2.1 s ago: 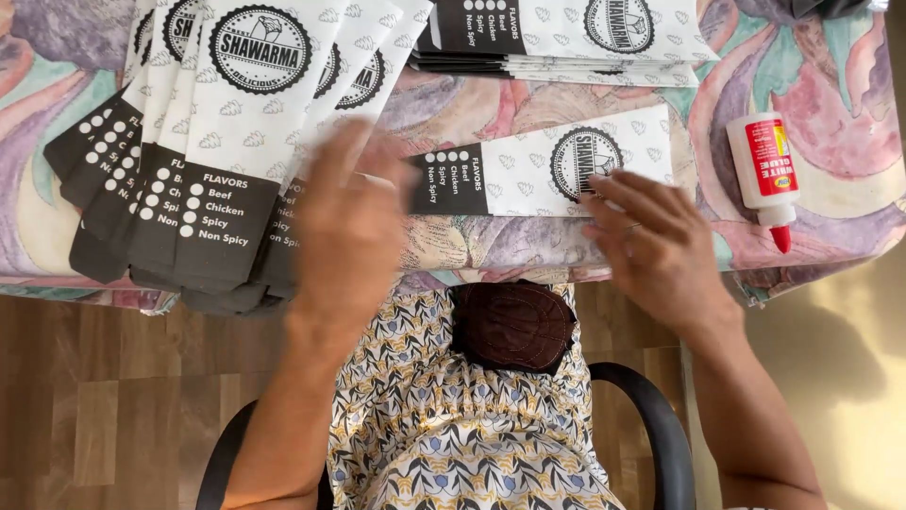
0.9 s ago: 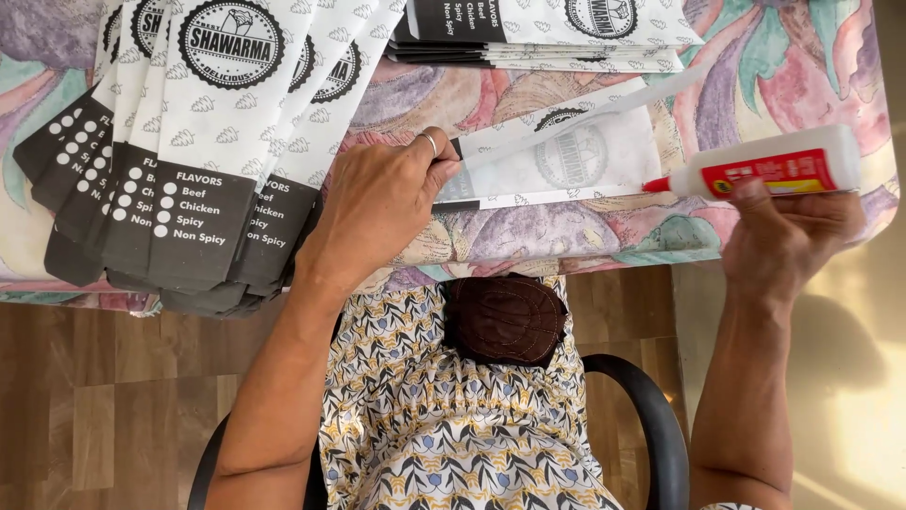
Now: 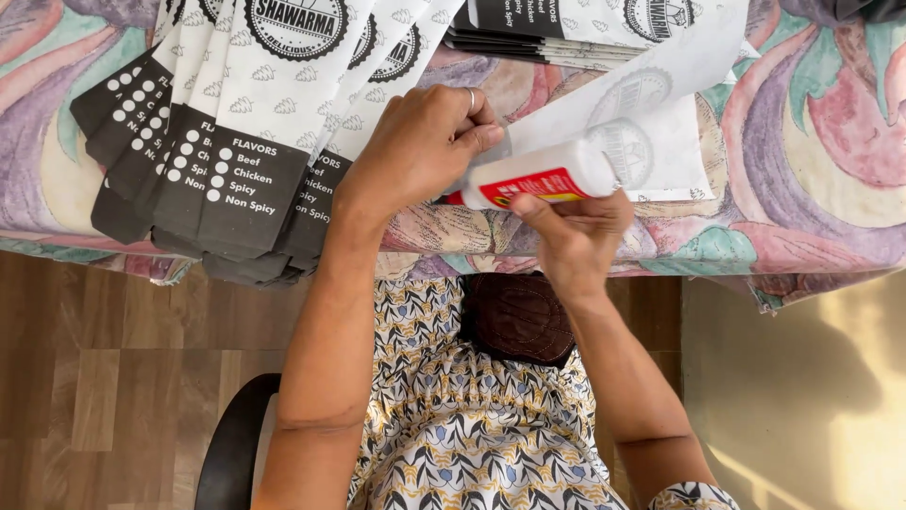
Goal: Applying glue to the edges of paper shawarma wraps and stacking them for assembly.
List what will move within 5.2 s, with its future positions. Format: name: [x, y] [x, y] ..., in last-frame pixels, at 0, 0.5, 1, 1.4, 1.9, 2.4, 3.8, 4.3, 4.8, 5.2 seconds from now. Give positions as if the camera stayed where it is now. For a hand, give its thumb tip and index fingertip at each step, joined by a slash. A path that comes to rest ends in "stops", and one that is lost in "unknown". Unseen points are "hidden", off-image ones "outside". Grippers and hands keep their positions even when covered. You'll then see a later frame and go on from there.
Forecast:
white glue bottle with red tip: [538, 178] [795, 149] [802, 148] [802, 148] [802, 148] [802, 148] [802, 148] [802, 148] [802, 148] [794, 161]
black and white shawarma wrapper: [587, 127] [572, 148] [565, 145] [566, 143] [566, 144] [586, 153] [574, 148] [580, 210] [306, 86] [302, 89]
black and white shawarma wrapper: [602, 17] [602, 17] [602, 17] [602, 17] [602, 17] [602, 17] [602, 17] [602, 17] [592, 153] [598, 159]
left hand: [497, 139]/[483, 148] [497, 200]/[502, 182] [494, 189]/[489, 176] [498, 183]/[484, 184] [507, 209]/[513, 186] [576, 154]/[567, 128] [514, 189]/[505, 119] [506, 234]/[495, 221] [284, 104]/[260, 87] [517, 205]/[525, 173]
right hand: [514, 197]/[534, 166] [828, 132]/[826, 147] [655, 197]/[653, 189] [656, 189]/[659, 190] [624, 190]/[642, 153] [633, 197]/[656, 89] [630, 257]/[680, 163] [698, 44]/[700, 6] [609, 185]/[604, 156] [782, 178]/[837, 138]

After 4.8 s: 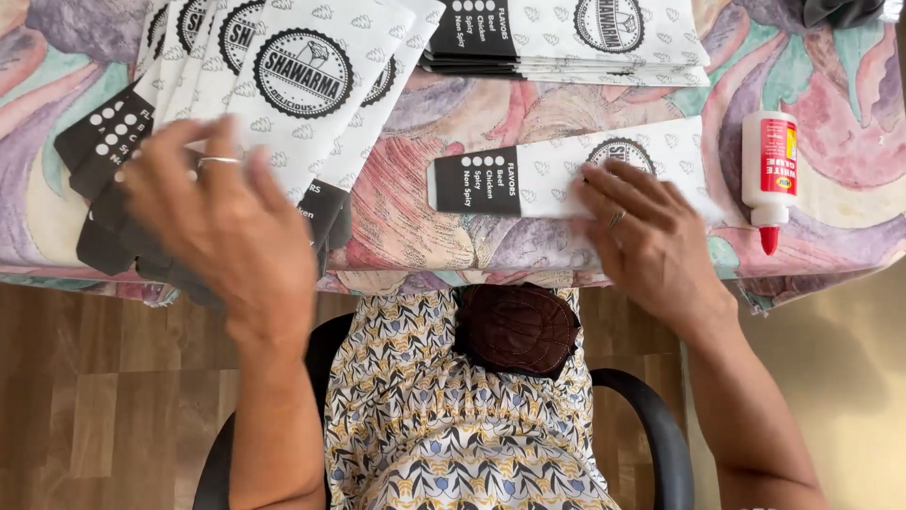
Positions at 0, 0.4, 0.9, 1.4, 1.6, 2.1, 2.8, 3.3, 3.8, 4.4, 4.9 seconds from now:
white glue bottle with red tip: [770, 167] [770, 172] [849, 193] [798, 187] [798, 189] [588, 191] [565, 249] [797, 181] [781, 154] [781, 154] [872, 189]
black and white shawarma wrapper: [571, 173] [579, 178] [555, 160] [562, 161] [561, 161] [564, 142] [555, 163] [552, 169] [445, 145] [279, 109] [279, 109]
black and white shawarma wrapper: [561, 28] [561, 28] [561, 28] [561, 28] [561, 28] [561, 28] [561, 28] [561, 28] [561, 28] [570, 183] [555, 169]
left hand: [266, 140]/[241, 126] [501, 224]/[507, 193] [476, 205]/[470, 203] [472, 172]/[463, 166] [472, 167]/[459, 166] [463, 144]/[439, 162] [506, 250]/[504, 194] [504, 273]/[503, 209] [354, 192]/[337, 161] [476, 213]/[483, 196] [483, 210]/[477, 212]
right hand: [588, 203]/[582, 175] [760, 188]/[810, 148] [862, 202]/outside [775, 199]/[821, 185] [773, 198]/[822, 192] [581, 206]/[605, 186] [577, 248]/[566, 242] [808, 161]/[796, 178] [645, 63]/[642, 15] [749, 165]/[758, 138] [859, 195]/[905, 152]

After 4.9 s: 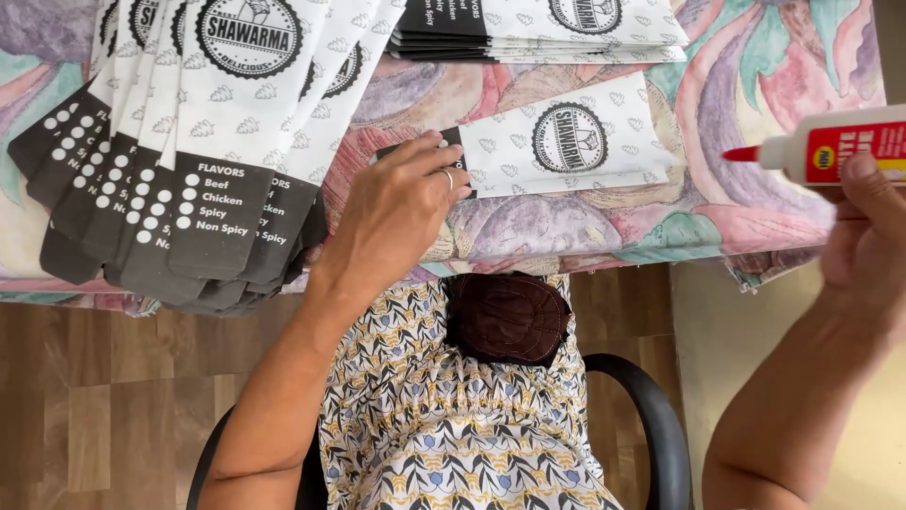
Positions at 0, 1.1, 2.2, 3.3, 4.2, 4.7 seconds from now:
white glue bottle with red tip: [847, 150] [609, 175] [740, 201] [720, 150] stops
black and white shawarma wrapper: [238, 96] [238, 96] [238, 96] [253, 95] [233, 116] [258, 110]
black and white shawarma wrapper: [527, 147] [542, 133] [534, 148] [223, 316] stops
black and white shawarma wrapper: [535, 17] [535, 17] [535, 17] [518, 5] [483, 122] [481, 130]
left hand: [458, 194]/[451, 196] [453, 139]/[437, 149] [470, 244]/[466, 189] [213, 149]/[95, 97] [144, 182]/[113, 175] [466, 172]/[466, 156]
right hand: [837, 158]/[881, 112] [605, 189]/[647, 189] [763, 194]/[749, 176] [613, 42]/[605, 24] [565, 141]/[564, 127] [623, 151]/[624, 149]

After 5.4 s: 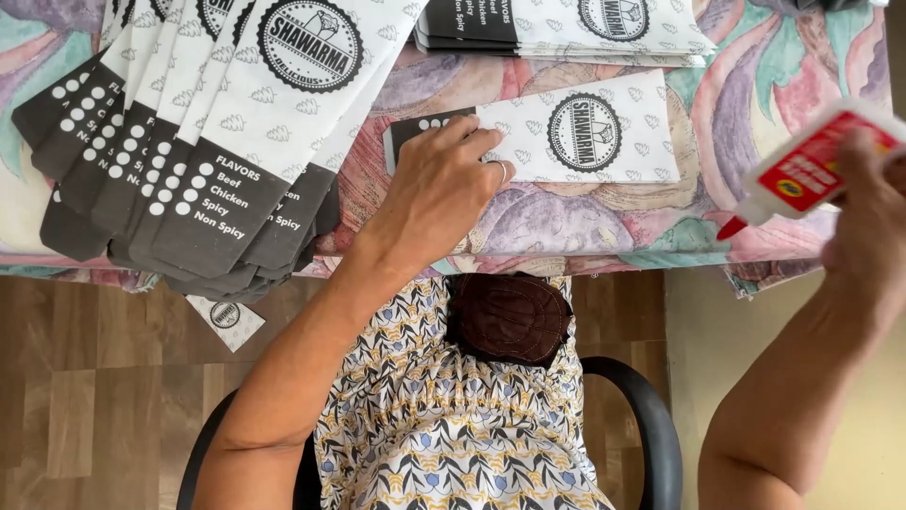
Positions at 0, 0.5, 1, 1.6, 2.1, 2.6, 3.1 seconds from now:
white glue bottle with red tip: [814, 164] [768, 160] [768, 160] [736, 164] [760, 171] [531, 159] [558, 217]
black and white shawarma wrapper: [538, 136] [545, 133] [544, 133] [552, 138] [548, 138] [541, 111] [540, 129]
left hand: [495, 176]/[483, 178] [486, 178]/[485, 184] [484, 181]/[491, 174] [495, 133]/[488, 131] [498, 123]/[483, 125] [491, 105]/[477, 112] [490, 191]/[496, 172]
right hand: [851, 132]/[862, 118] [643, 184]/[644, 172] [740, 156]/[774, 129] [736, 179]/[792, 177] [744, 180]/[802, 184] [528, 175]/[562, 165] [588, 201]/[585, 198]

